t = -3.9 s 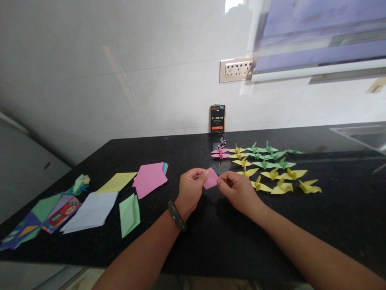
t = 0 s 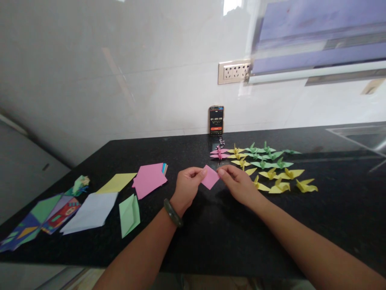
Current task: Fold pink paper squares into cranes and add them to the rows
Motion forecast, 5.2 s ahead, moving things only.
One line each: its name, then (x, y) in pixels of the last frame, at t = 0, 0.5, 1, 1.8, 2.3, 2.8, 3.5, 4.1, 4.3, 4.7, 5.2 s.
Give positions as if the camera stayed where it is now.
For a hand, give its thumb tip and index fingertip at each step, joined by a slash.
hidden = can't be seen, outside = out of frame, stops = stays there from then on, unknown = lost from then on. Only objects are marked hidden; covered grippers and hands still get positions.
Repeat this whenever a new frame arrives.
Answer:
folded pink paper: (210, 177) (212, 181) (211, 177) (219, 183) (217, 189) (217, 185) (217, 185) (217, 184) (217, 184) (215, 189) (212, 188)
left hand: (207, 170)/(208, 174) (210, 172)/(211, 175) (208, 168)/(210, 180) (215, 177)/(219, 180) (214, 180)/(216, 178) (216, 179)/(216, 179) (214, 177)/(216, 180) (214, 177)/(215, 181) (216, 178)/(215, 181) (215, 180)/(215, 184) (214, 179)/(214, 181)
right hand: (220, 171)/(218, 177) (218, 177)/(219, 184) (220, 173)/(222, 182) (218, 172)/(223, 185) (216, 183)/(216, 184) (219, 172)/(221, 182) (219, 171)/(219, 178) (219, 171)/(218, 179) (219, 171)/(216, 178) (220, 174)/(216, 174) (220, 176)/(214, 173)

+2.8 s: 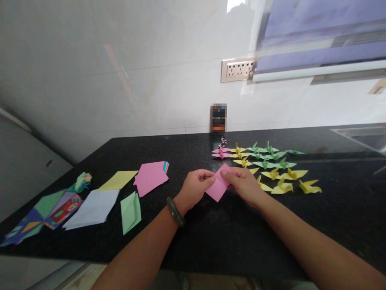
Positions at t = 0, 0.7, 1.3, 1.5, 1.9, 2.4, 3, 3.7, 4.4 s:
folded pink paper: (218, 184) (218, 184) (219, 184) (218, 184) (217, 188) (214, 187) (211, 188) stops
right hand: (221, 171)/(223, 181) (221, 170)/(220, 178) (221, 170)/(220, 178) (221, 170)/(218, 177) (222, 173)/(218, 174) (222, 176)/(216, 172) (223, 185)/(213, 184) (223, 186)/(213, 184) (222, 189)/(213, 189)

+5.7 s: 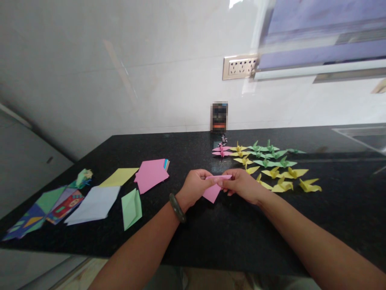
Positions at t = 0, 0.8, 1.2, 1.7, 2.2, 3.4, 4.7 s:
left hand: (222, 179)/(215, 182) (215, 168)/(217, 182) (219, 179)/(217, 185) (218, 179)/(216, 184) (219, 180)/(217, 186) (222, 180)/(218, 180) (215, 172)/(212, 175)
right hand: (215, 184)/(223, 186) (220, 183)/(224, 184) (218, 184)/(223, 186) (218, 179)/(219, 179) (222, 177)/(223, 182) (219, 184)/(227, 190) (218, 182)/(220, 188)

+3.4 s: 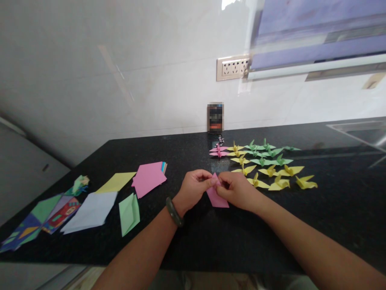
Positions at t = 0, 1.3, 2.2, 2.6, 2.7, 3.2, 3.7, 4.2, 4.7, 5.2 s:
left hand: (219, 180)/(215, 180) (211, 173)/(209, 176) (209, 170)/(208, 178) (209, 170)/(208, 180) (209, 170)/(208, 181) (210, 171)/(212, 178) (217, 177)/(214, 182) (211, 174)/(216, 181) (212, 173)/(210, 174) (212, 174)/(208, 175)
right hand: (216, 185)/(225, 191) (215, 183)/(217, 189) (214, 183)/(216, 189) (211, 184)/(215, 190) (212, 183)/(214, 190) (215, 181)/(220, 189) stops

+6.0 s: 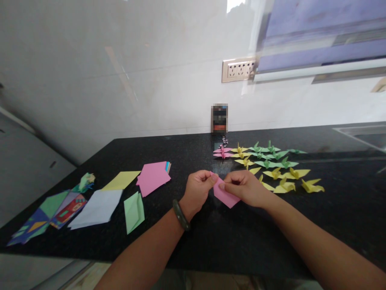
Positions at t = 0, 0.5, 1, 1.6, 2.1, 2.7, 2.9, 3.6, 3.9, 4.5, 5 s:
folded pink paper: (226, 193) (226, 189) (221, 181) (215, 175) (219, 180) (216, 185) (214, 184) (212, 184) (215, 185) (216, 187) (219, 190)
left hand: (220, 175)/(217, 183) (225, 180)/(217, 191) (217, 172)/(214, 175) (219, 174)/(220, 178) (219, 176)/(218, 178) (217, 176)/(219, 179) (217, 176)/(219, 178) (214, 174)/(216, 176) (218, 175)/(215, 179) (220, 178)/(219, 181) (219, 179)/(219, 183)
right hand: (221, 186)/(230, 193) (223, 180)/(228, 186) (223, 177)/(229, 183) (226, 173)/(221, 167) (224, 171)/(224, 171) (224, 176)/(217, 175) (224, 182)/(214, 181) (223, 188)/(212, 182) (224, 178)/(217, 179) (221, 183)/(225, 185) (220, 183)/(224, 188)

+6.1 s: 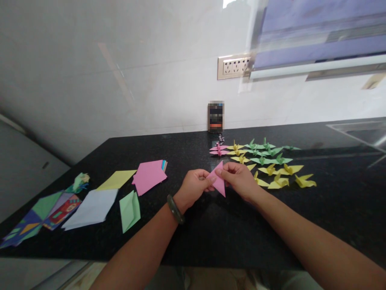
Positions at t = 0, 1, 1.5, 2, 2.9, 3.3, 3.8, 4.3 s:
folded pink paper: (218, 179) (212, 176) (212, 176) (215, 174) (221, 182) (218, 176) (222, 173) (218, 170)
left hand: (218, 177)/(214, 181) (210, 167)/(212, 177) (209, 167)/(212, 176) (210, 168)/(211, 179) (216, 172)/(222, 183) (212, 169)/(217, 176) (221, 179)/(219, 182) (219, 180)/(218, 181)
right hand: (216, 170)/(223, 178) (214, 173)/(212, 172) (211, 178)/(211, 176) (217, 178)/(213, 172) (223, 181)/(216, 179) (218, 179)/(217, 172) (224, 161)/(220, 163) (217, 172)/(219, 172)

